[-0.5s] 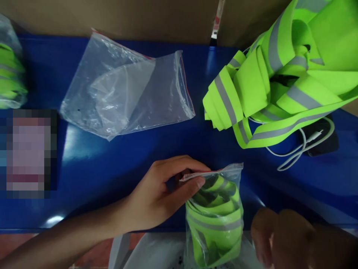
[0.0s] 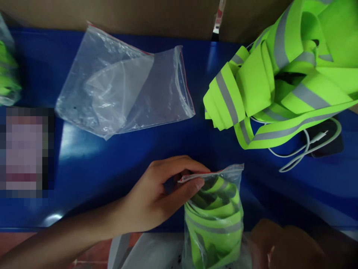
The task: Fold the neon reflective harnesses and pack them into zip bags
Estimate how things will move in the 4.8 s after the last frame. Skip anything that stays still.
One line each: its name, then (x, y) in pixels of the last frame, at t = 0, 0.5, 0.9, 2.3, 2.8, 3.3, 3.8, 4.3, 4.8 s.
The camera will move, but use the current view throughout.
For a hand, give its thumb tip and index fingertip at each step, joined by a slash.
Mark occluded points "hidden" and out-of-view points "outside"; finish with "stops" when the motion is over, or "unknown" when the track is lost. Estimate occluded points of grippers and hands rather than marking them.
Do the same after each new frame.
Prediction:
zip bag with folded neon harness: (214, 218) (212, 215) (207, 215) (208, 145) outside outside stops
neon reflective harness with black buckle: (280, 82) (280, 82) (280, 82) (280, 82) (280, 82) (280, 82) (280, 82) (290, 112) (212, 219)
left hand: (202, 183)/(211, 176) (194, 177)/(204, 178) (206, 190)/(202, 185) (181, 225)/(194, 117) unknown

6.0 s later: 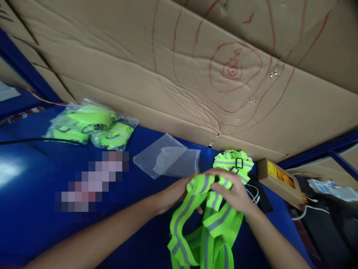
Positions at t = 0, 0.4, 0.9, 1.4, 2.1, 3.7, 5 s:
neon reflective harness with black buckle: (206, 217) (209, 212) (204, 205) (206, 212) (213, 204) (217, 241) (211, 202)
left hand: (198, 169)/(207, 188) (201, 189)/(204, 173) (201, 175)/(199, 171) (199, 178)/(197, 172) (202, 180)/(205, 182) (192, 172)/(197, 164) (133, 144)/(143, 126)
right hand: (210, 184)/(205, 174) (208, 169)/(203, 163) (210, 177)/(208, 161) (221, 188)/(213, 168) (225, 188)/(219, 163) (242, 195)/(233, 177) (308, 196)/(311, 181)

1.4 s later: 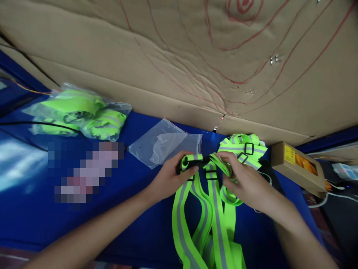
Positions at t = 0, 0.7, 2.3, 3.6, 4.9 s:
neon reflective harness with black buckle: (207, 205) (214, 202) (218, 243) (208, 204) (204, 189)
left hand: (199, 168)/(197, 161) (202, 173)/(207, 173) (188, 164)/(195, 154) (94, 135)/(105, 109) (196, 187)/(218, 175)
right hand: (225, 178)/(216, 156) (229, 181)/(223, 152) (251, 188)/(240, 167) (341, 190)/(350, 172) (238, 199)/(222, 177)

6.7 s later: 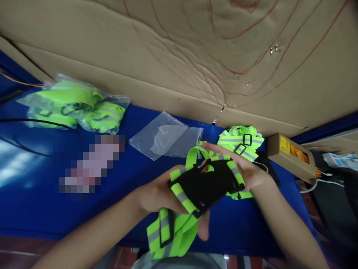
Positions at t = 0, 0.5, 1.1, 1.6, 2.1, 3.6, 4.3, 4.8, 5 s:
neon reflective harness with black buckle: (196, 191) (201, 181) (213, 177) (206, 178) (208, 177) (213, 186) (182, 153) (171, 145) (164, 141)
left hand: (204, 216)/(214, 217) (199, 232)/(222, 207) (214, 188)/(224, 174) (216, 180)/(219, 169) (212, 189)/(225, 182) (208, 198)/(221, 181) (181, 149)/(191, 131) (167, 130)/(173, 115) (153, 122)/(159, 100)
right hand: (246, 195)/(205, 151) (244, 176)/(242, 185) (235, 177)/(220, 172) (212, 180)/(207, 152) (231, 172)/(215, 163) (223, 185)/(210, 189) (217, 211)/(186, 159) (207, 230)/(185, 204) (233, 239)/(204, 216)

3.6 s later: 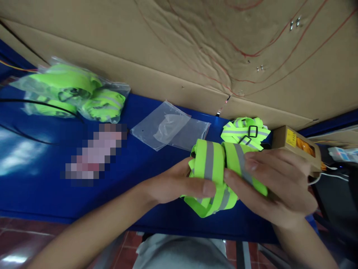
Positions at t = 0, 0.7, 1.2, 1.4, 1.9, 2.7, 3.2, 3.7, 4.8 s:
neon reflective harness with black buckle: (218, 176) (186, 141) (175, 133) (168, 128) (208, 163) (226, 193) (227, 190) (221, 186) (220, 181)
left hand: (215, 186)/(227, 171) (186, 135)/(197, 118) (170, 116)/(177, 100) (155, 106)/(162, 82) (213, 154)/(211, 138) (236, 191)/(233, 180) (225, 182)/(228, 167) (229, 186)/(228, 177) (226, 178)/(224, 172)
right hand: (228, 175)/(216, 178) (223, 200)/(189, 149) (212, 218)/(189, 193) (238, 227)/(208, 205) (252, 187)/(230, 149) (223, 180)/(227, 163) (233, 186)/(233, 170) (228, 184)/(226, 173) (235, 178)/(228, 145)

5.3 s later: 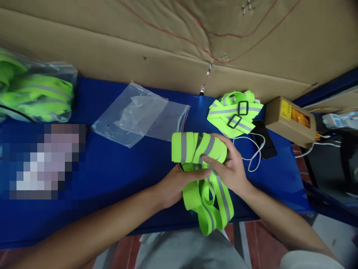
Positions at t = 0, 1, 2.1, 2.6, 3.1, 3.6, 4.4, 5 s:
neon reflective harness with black buckle: (201, 168) (201, 170) (203, 183) (209, 185) (200, 167) (203, 163) (196, 156) (195, 158)
left hand: (212, 171)/(210, 162) (210, 175)/(215, 164) (223, 203)/(229, 184) (209, 190)/(222, 176) (202, 173)/(210, 151) (210, 185)/(202, 135) (200, 158)/(198, 145) (198, 155)/(201, 138)
right hand: (202, 158)/(208, 139) (230, 184)/(210, 164) (205, 201)/(189, 161) (200, 189)/(189, 164) (224, 162)/(213, 130) (219, 161)/(211, 142) (216, 162)/(206, 139) (218, 149)/(211, 139)

